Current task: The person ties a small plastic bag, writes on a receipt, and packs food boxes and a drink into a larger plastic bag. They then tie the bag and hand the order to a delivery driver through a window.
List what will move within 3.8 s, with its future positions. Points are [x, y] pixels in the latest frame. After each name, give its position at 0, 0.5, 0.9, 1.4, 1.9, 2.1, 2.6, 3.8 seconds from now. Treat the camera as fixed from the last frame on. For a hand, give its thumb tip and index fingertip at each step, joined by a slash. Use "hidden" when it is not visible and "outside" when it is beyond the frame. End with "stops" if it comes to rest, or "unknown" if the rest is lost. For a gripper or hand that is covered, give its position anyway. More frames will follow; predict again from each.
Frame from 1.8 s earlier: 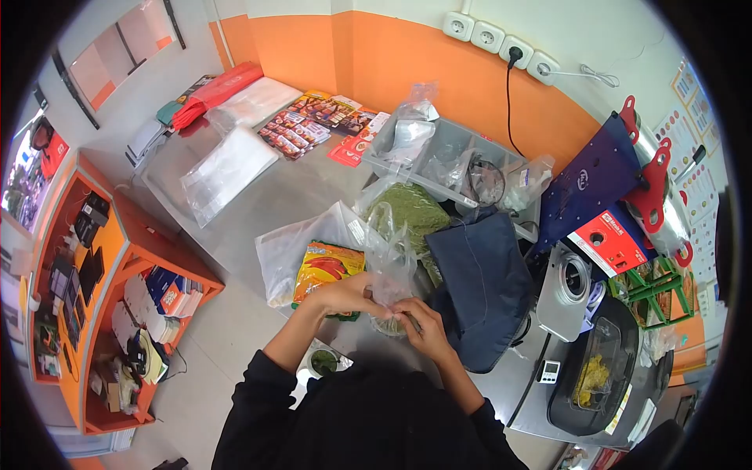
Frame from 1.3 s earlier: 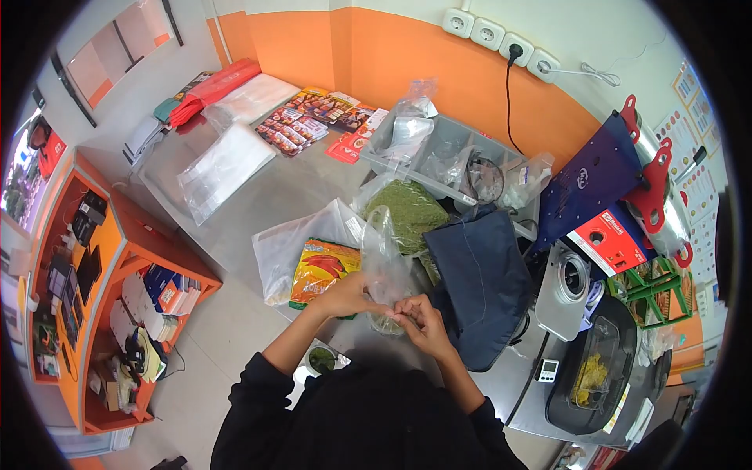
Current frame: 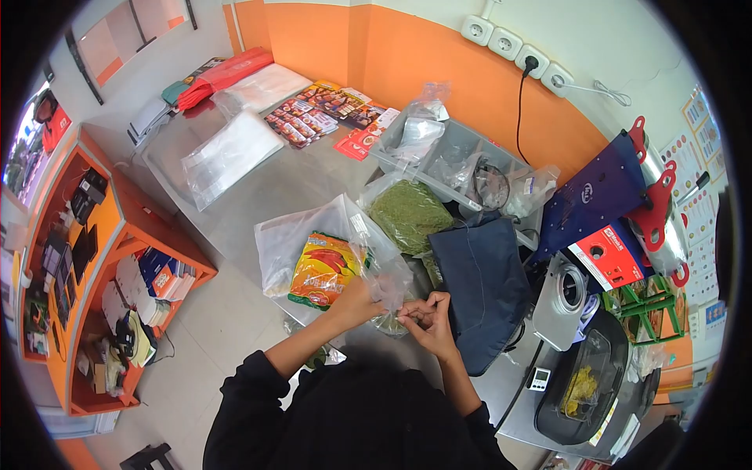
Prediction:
small clear plastic bag with drink cup: [389, 288] [392, 287] [391, 288] [387, 286] [402, 301] [398, 295] [419, 299] [402, 301]
left hand: [389, 305]/[391, 289] [388, 305]/[387, 291] [388, 303]/[390, 287] [391, 304]/[389, 292] [390, 306]/[398, 296] [389, 307]/[394, 294] [385, 305]/[398, 278] [420, 415]/[401, 397]
right hand: [402, 317]/[425, 305] [400, 314]/[423, 305] [396, 313]/[414, 305] [398, 318]/[400, 313] [411, 331]/[414, 331] [413, 330]/[415, 320] [398, 339]/[393, 326] [559, 467]/[563, 467]

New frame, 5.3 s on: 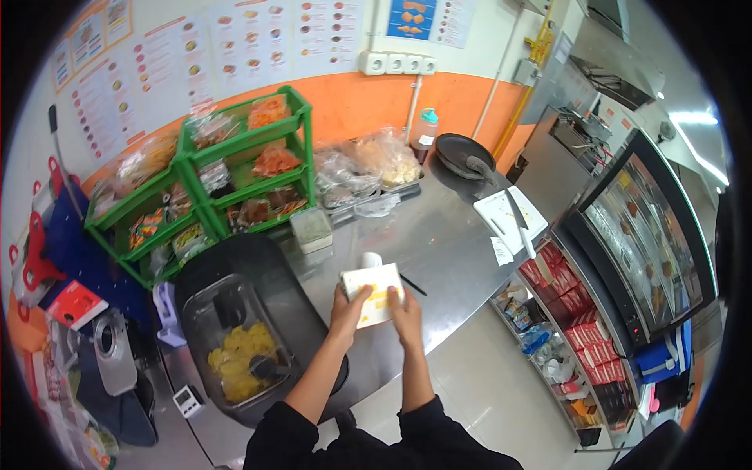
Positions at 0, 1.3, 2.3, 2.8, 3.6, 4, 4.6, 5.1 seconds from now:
white food box with yellow lettering: [372, 294] [153, 446] stops
white food box with yellow lettering: [344, 290] [173, 444] hidden hidden hidden hidden hidden hidden
paper receipt: [371, 260] [371, 260] [220, 441] [211, 439] stops
black pen: [412, 284] [402, 277] [222, 416] [222, 426] [234, 443] [234, 444] [241, 437] [240, 445]
left hand: [369, 287]/[353, 279] outside outside [219, 453]/[195, 445] [223, 455]/[197, 443] unknown
right hand: [392, 286]/[393, 287] [423, 287]/[427, 275] [210, 440]/[217, 432] [194, 431]/[201, 435] [208, 447]/[207, 444] [210, 449]/[208, 445] [214, 442]/[214, 439] [214, 448]/[212, 446]

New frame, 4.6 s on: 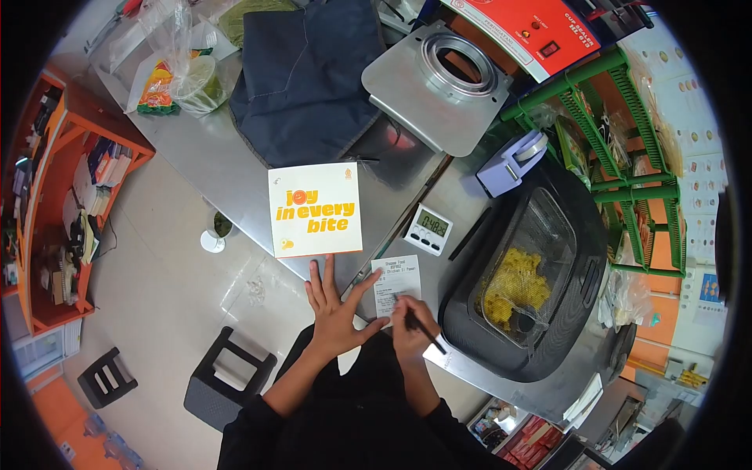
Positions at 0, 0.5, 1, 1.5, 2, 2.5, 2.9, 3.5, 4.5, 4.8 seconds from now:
paper receipt: [396, 286] [396, 286] [397, 287] [397, 287] [397, 287] [397, 287] [396, 287] [396, 287] [419, 297] [420, 295]
black pen: [421, 325] [412, 332] [413, 334] [424, 334] [424, 335] [431, 335] [418, 338] [416, 340] [443, 323] hidden
right hand: [399, 303]/[402, 298] [393, 310]/[395, 305] [396, 311]/[398, 306] [409, 310]/[411, 306] [408, 312]/[408, 309] [413, 313]/[416, 306] [390, 321]/[396, 315] [391, 322]/[396, 318] [454, 327]/[458, 332] [470, 279]/[484, 291]

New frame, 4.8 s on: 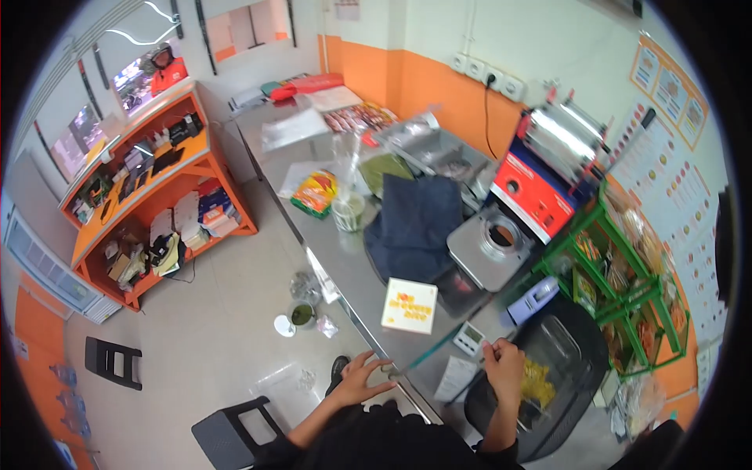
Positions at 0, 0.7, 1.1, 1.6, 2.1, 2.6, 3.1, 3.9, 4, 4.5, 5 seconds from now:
large clear plastic bag: hidden hidden hidden hidden [284, 127] [282, 127] [258, 97] [377, 107] [409, 140] [495, 387] [353, 455]
left hand: [392, 389]/[389, 361] [266, 173]/[264, 183] [263, 168]/[267, 177] [264, 169]/[267, 179] [264, 169]/[268, 178] [262, 167]/[266, 176] [263, 168]/[265, 178] [292, 134]/[326, 116] [306, 146]/[346, 138] [420, 290]/[430, 320] [389, 419]/[377, 411]
right hand: [485, 345]/[493, 355] [295, 129]/[295, 131] [283, 133]/[284, 131] [282, 132]/[275, 128] [279, 134]/[287, 134] [275, 140]/[280, 139] [262, 73]/[264, 76] [435, 45]/[433, 51] [500, 73]/[497, 80] outside [373, 400]/[373, 420]

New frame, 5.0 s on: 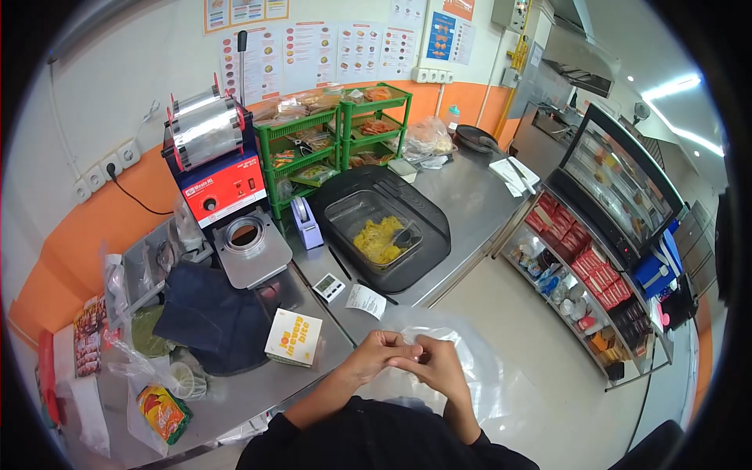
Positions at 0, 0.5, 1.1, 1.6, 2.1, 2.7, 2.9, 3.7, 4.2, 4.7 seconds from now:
large clear plastic bag: [452, 364] [363, 331] [333, 298] [291, 296] [275, 298] [274, 292] [281, 296] [282, 306] [307, 286] [587, 257]
left hand: [412, 345]/[405, 357] [363, 337]/[335, 347] [285, 299]/[266, 291] [236, 290]/[232, 299] [226, 309]/[226, 313] [253, 324]/[247, 312] [250, 329]/[245, 315] [272, 340]/[257, 321] [298, 313]/[272, 304] [495, 292]/[502, 280]
right hand: [395, 361]/[413, 360] [385, 341]/[380, 351] [392, 286]/[402, 285] [343, 273]/[368, 286] [330, 271]/[339, 263] [310, 293]/[315, 282] [307, 289]/[306, 287] [300, 289]/[299, 294] [333, 260]/[335, 257] [594, 301]/[597, 300]

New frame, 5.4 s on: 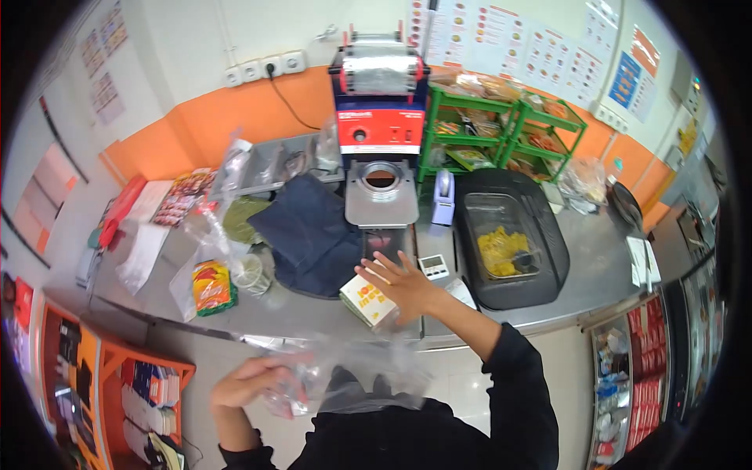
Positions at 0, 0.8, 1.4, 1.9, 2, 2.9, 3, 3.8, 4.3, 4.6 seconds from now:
white food box with yellow lettering: [369, 297] [259, 328] [281, 323] [283, 318] [274, 312] [263, 293] [263, 293] [289, 291] [281, 283] [273, 282]
white food box with yellow lettering: [356, 315] [356, 315] [356, 315] [356, 315] [356, 315] [356, 315] [353, 299] [257, 303] [241, 293] [236, 291]
large clear plastic bag: [347, 374] [246, 310] [196, 309] [286, 325] [280, 324] [251, 313] [241, 307] [265, 312] [268, 293] [263, 293]
left hand: [285, 374]/[308, 355] [213, 344]/[234, 311] [197, 338]/[183, 313] [261, 367]/[268, 351] [261, 365]/[271, 347] [221, 328]/[212, 329] [213, 317]/[207, 320] [227, 354]/[216, 303] [216, 315]/[189, 267] [209, 317]/[190, 277]
right hand: [401, 318]/[365, 271] [288, 349]/[245, 315] [299, 341]/[280, 313] [296, 334]/[277, 306] [289, 334]/[273, 303] [394, 313]/[351, 274] [391, 317]/[350, 277] [272, 345]/[262, 305] [336, 295]/[333, 247] [457, 305]/[463, 298]

